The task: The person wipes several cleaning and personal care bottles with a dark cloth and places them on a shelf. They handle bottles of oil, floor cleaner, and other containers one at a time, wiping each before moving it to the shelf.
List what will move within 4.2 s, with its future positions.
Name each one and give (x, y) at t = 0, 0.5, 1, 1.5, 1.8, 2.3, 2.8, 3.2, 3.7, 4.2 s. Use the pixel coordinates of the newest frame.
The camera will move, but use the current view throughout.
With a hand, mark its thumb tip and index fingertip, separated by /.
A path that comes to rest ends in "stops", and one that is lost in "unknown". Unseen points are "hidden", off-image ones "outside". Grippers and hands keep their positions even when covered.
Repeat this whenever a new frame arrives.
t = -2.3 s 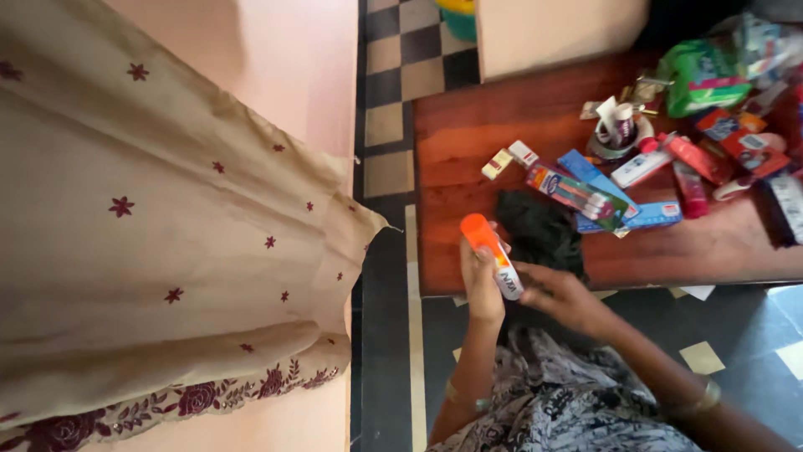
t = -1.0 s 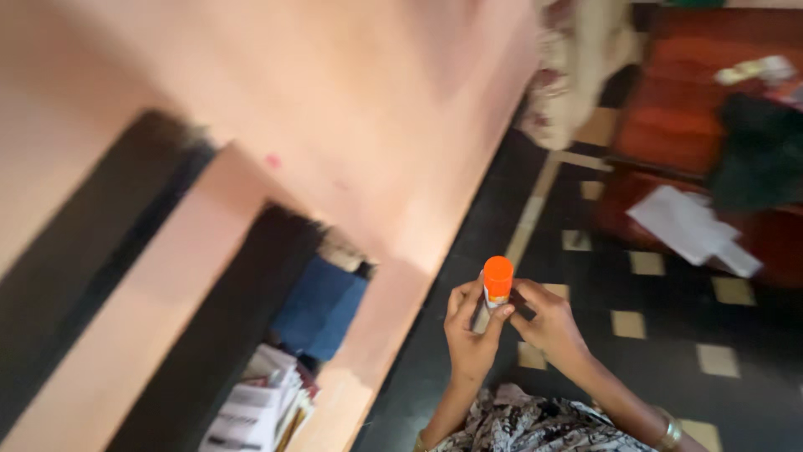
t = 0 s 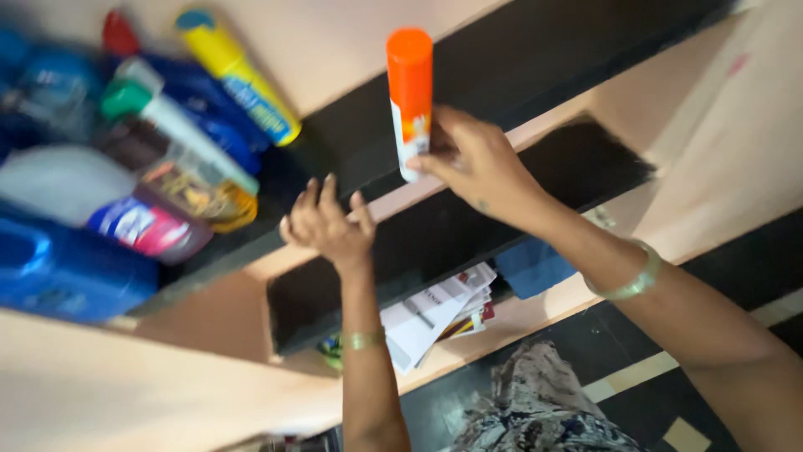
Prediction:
orange and white Volini spray can: (410, 107) (262, 93) (276, 96) (276, 93) (279, 92) (273, 84) hidden hidden hidden hidden
left hand: (354, 188)/(327, 177) (354, 185)/(329, 167) (376, 189)/(356, 167) (379, 184)/(359, 161) (380, 184)/(359, 161) (382, 184)/(360, 161) (422, 180)/(382, 182) outside outside unknown
right hand: (414, 165)/(420, 129) (283, 137)/(289, 106) (301, 137)/(312, 112) (310, 143)/(314, 116) (318, 147)/(316, 115) (406, 213)/(411, 176) outside outside outside unknown

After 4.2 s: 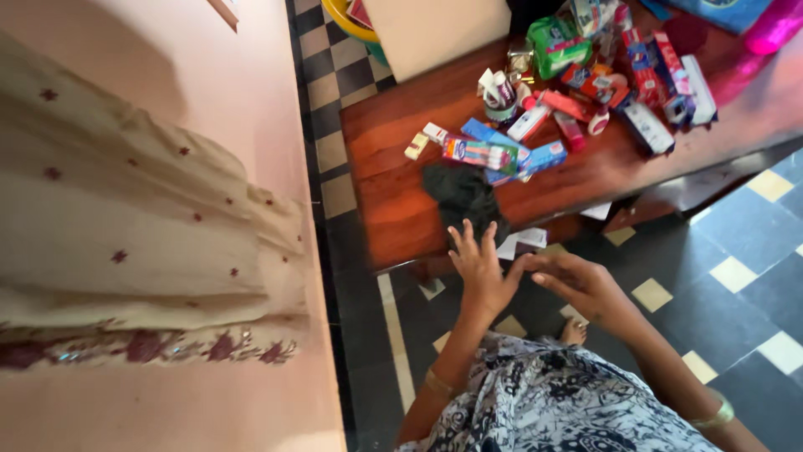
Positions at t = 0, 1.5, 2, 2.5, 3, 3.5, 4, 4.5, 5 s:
white sunscreen tube with red cap: hidden (510, 90) (512, 101) (526, 93) (510, 135) (438, 218) (402, 254) (429, 237) (449, 199)
dark cloth: (464, 201) (464, 201) (464, 201) (464, 201) (464, 201) (464, 201) (432, 217) (397, 196) (433, 163)
left hand: (527, 255)/(491, 220) (534, 112)/(519, 93) (523, 114)/(515, 105) (552, 116)/(537, 103) (540, 151)/(517, 147) (433, 214)/(440, 205) (376, 257)/(397, 237) (399, 227)/(414, 213) (419, 183)/(439, 166)
right hand: (537, 279)/(527, 262) (580, 91)/(570, 86) (600, 59)/(588, 61) (553, 128)/(541, 128) (526, 157)/(512, 166) (468, 204)/(473, 206) (448, 234)/(428, 222) (419, 223)/(399, 200) (449, 194)/(443, 169)

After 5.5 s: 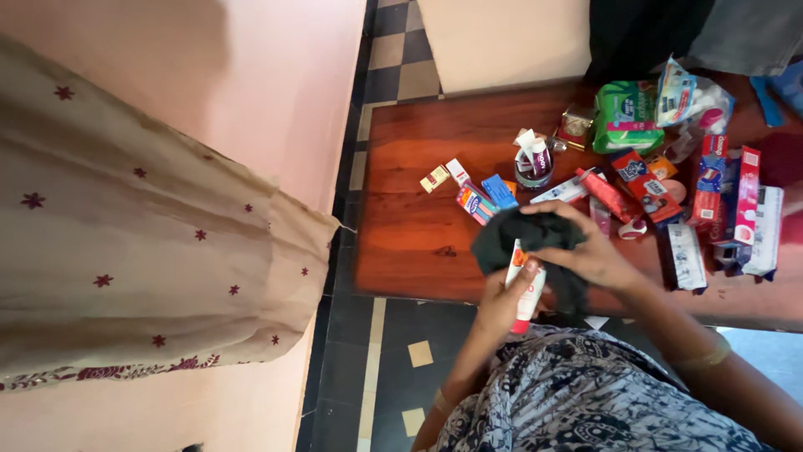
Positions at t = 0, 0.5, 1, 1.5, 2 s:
white sunscreen tube with red cap: (524, 285) (549, 278) (500, 254) (486, 284) (478, 281)
dark cloth: (533, 247) (571, 245) (552, 294) (537, 315) (527, 314)
left hand: (524, 265)/(540, 280) (563, 278)/(567, 286) (482, 255)/(505, 244) (436, 241)/(487, 256) (416, 241)/(466, 256)
right hand: (535, 258)/(527, 217) (563, 215)/(566, 209) (526, 279)/(522, 244) (510, 318)/(502, 275) (505, 317)/(494, 274)

